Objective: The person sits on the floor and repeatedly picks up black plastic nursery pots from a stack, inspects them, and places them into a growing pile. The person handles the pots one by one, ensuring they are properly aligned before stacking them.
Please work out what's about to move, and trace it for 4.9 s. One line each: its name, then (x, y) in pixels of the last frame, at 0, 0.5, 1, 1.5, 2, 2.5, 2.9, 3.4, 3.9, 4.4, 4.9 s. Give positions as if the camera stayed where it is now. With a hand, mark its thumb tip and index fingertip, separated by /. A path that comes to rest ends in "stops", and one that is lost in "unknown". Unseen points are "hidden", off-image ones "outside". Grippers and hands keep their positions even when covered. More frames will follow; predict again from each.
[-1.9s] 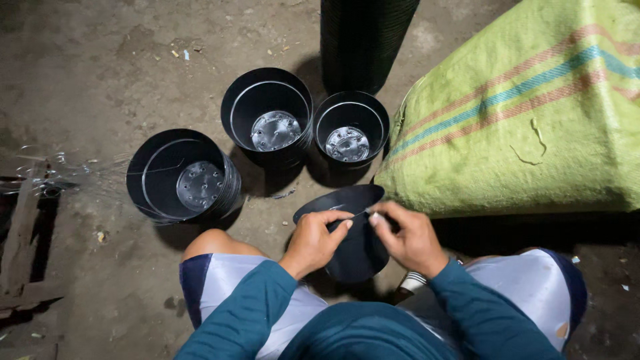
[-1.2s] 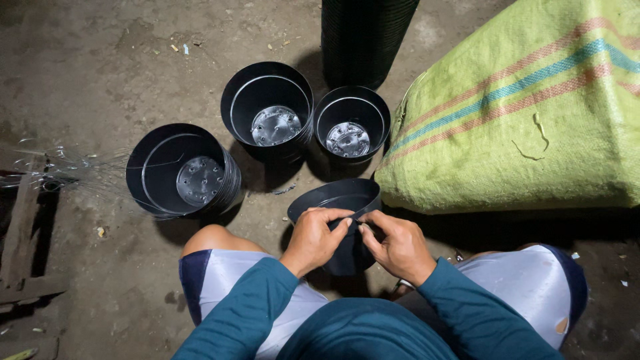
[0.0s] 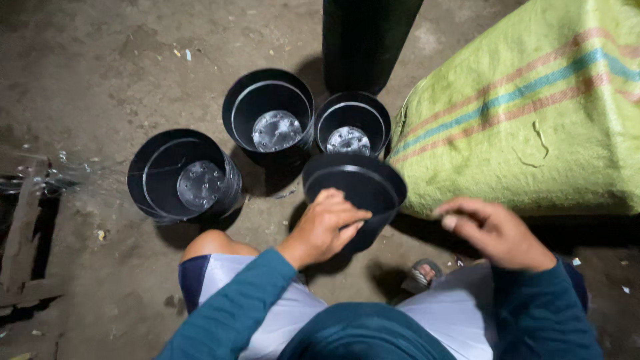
black plastic nursery pot: (353, 198) (362, 120) (355, 126) stops
black plastic nursery pot: (268, 113) (268, 113) (265, 116) (245, 104) (351, 211) (346, 219) (340, 221) (340, 224) (346, 181) (384, 189) (350, 220)
small pointed hand tool: (440, 216) (436, 209) (414, 208) (406, 205) (382, 205) (371, 215) (369, 217) (371, 223) (434, 206) (462, 182) (410, 201)
left hand: (358, 230)/(366, 220) (332, 139)/(324, 121) (294, 146)/(291, 147) (285, 123)/(284, 120) (336, 195)/(337, 189) (351, 211)/(350, 206) (353, 214)/(353, 208) (359, 224)/(358, 217) (370, 218)/(369, 210) (349, 253)/(357, 243) (351, 217)/(352, 209)
right hand: (449, 224)/(436, 216) (431, 212)/(429, 211) (407, 214)/(407, 213) (400, 216)/(401, 207) (379, 211)/(378, 198) (368, 219)/(369, 208) (367, 224)/(369, 213) (365, 229)/(371, 220) (429, 190)/(428, 197) (440, 191)/(445, 182) (408, 199)/(403, 191)

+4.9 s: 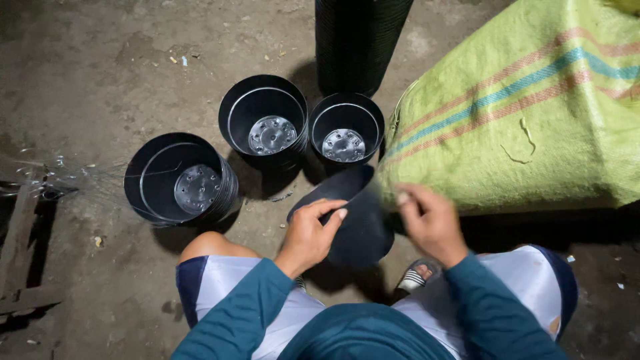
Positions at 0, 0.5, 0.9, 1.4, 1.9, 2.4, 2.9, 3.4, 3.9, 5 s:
black plastic nursery pot: (345, 217) (337, 219) (332, 218) (321, 206) (322, 196) (371, 201) (381, 206) (338, 210) (333, 215) (357, 174)
small pointed hand tool: (405, 198) (359, 216) (362, 218) (364, 224) (420, 197) (438, 175) (438, 157) (371, 218) (358, 220) (419, 211)
left hand: (346, 214)/(348, 206) (344, 216)/(345, 209) (348, 220)/(350, 211) (352, 229)/(354, 218) (345, 226)/(348, 215) (366, 266)/(372, 255) (352, 270)/(365, 260) (344, 215)/(347, 208) (343, 218)/(345, 211) (367, 208)/(375, 196)
right hand: (403, 196)/(398, 188) (358, 222)/(360, 211) (358, 223)/(361, 214) (355, 229)/(362, 222) (406, 201)/(408, 202) (423, 188)/(427, 189) (419, 163)/(425, 173) (365, 221)/(369, 209) (355, 225)/(356, 214) (422, 217)/(414, 209)

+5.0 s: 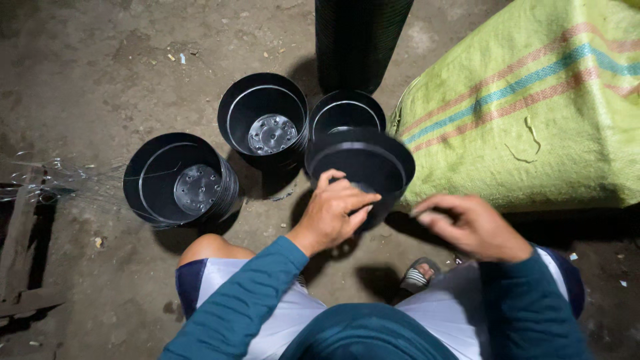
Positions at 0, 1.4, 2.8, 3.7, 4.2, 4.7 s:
black plastic nursery pot: (359, 177) (347, 127) stops
black plastic nursery pot: (263, 116) (264, 120) (338, 200) (331, 205) (327, 192) (354, 168)
small pointed hand tool: (422, 214) hidden (366, 196) (371, 217) (420, 203) (427, 184)
left hand: (370, 211)/(378, 199) (291, 151)/(290, 153) (345, 199)/(345, 193) (356, 220)/(358, 212) (347, 209)/(346, 202) (368, 240)/(377, 224)

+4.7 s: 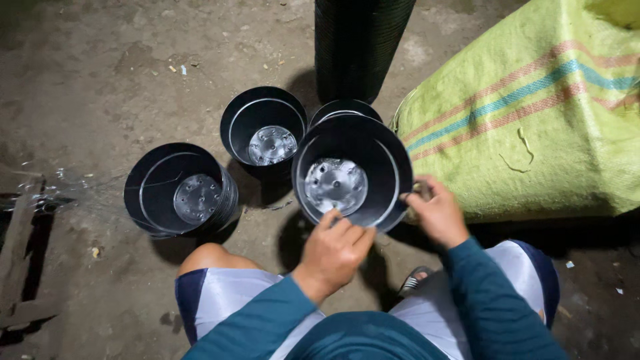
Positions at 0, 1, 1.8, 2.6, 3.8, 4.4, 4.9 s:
black plastic nursery pot: (351, 174) (327, 211) (316, 200) (333, 227) (384, 232) (341, 239) (327, 230)
small pointed hand tool: (422, 190) (359, 222) (361, 227) (403, 219) (411, 178) (389, 206) (354, 232)
left hand: (365, 244)/(374, 228) (343, 215)/(343, 207) (348, 229)/(351, 218) (353, 239)/(356, 230) (358, 297)/(367, 288) (341, 230)/(342, 223) (336, 230)/(339, 224)
right hand: (403, 198)/(409, 187) (357, 227)/(358, 217) (355, 232)/(362, 225) (403, 224)/(398, 222) (401, 184)/(403, 189) (383, 206)/(382, 197) (350, 235)/(350, 225)

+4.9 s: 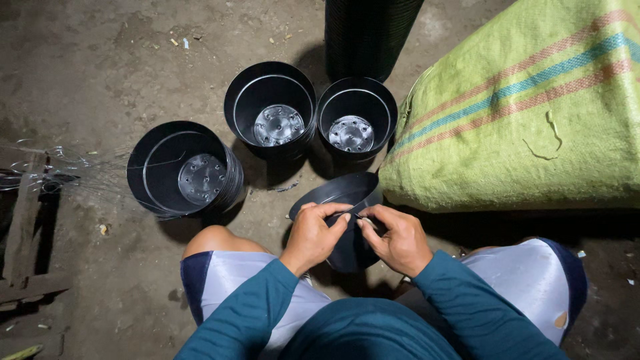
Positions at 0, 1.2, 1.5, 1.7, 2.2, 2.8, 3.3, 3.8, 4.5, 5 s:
black plastic nursery pot: (342, 220) (334, 221) (361, 194) (381, 177) (380, 91) (365, 108) stops
black plastic nursery pot: (270, 107) (270, 107) (270, 107) (270, 107) (270, 107) (267, 107) (315, 136) (357, 197) (346, 188) (350, 177)
small pointed hand tool: (366, 220) (369, 229) (398, 225) (439, 220) (452, 190) (437, 197) (427, 182) (381, 195) (386, 204) (388, 204)
left hand: (347, 218)/(349, 211) (357, 235)/(360, 221) (372, 235)/(384, 219) (382, 219)/(396, 205) (343, 135)/(335, 109) (296, 133)/(292, 137) (313, 133)/(309, 121) (364, 193)/(363, 183) (365, 203)/(366, 193) (363, 207)/(366, 197)
right hand: (361, 223)/(362, 213) (363, 232)/(372, 226) (393, 231)/(396, 226) (445, 224)/(433, 216) (450, 195)/(445, 190) (425, 198)/(422, 196) (419, 187)/(418, 177) (379, 200)/(381, 188) (376, 205)/(381, 197) (382, 210)/(385, 202)

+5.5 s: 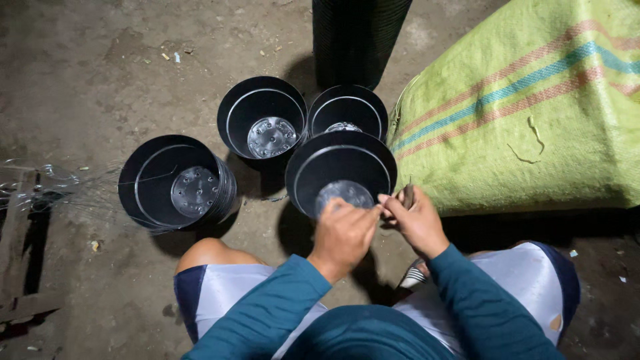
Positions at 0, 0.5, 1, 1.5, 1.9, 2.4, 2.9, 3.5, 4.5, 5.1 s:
black plastic nursery pot: (341, 180) (378, 182) (337, 217) (332, 215) (320, 206) (319, 201) (337, 219) (385, 224) (340, 240) (326, 229)
small pointed hand tool: (408, 196) (457, 163) (374, 206) (356, 213) (356, 214) (360, 217) (435, 196) (433, 164) (381, 210) (358, 229)
left hand: (373, 222)/(378, 207) (334, 241)/(345, 232) (341, 207)/(342, 199) (340, 211)/(342, 204) (343, 217)/(346, 208) (345, 226)/(349, 215) (354, 234)/(357, 224) (362, 293)/(365, 264) (338, 230)/(339, 225) (336, 227)/(338, 222)
right hand: (389, 198)/(394, 201) (439, 175)/(448, 174) (373, 210)/(375, 197) (355, 218)/(355, 207) (354, 224)/(358, 214) (359, 227)/(361, 216) (422, 202)/(425, 206) (417, 178)/(429, 180) (379, 214)/(378, 201) (353, 233)/(354, 224)

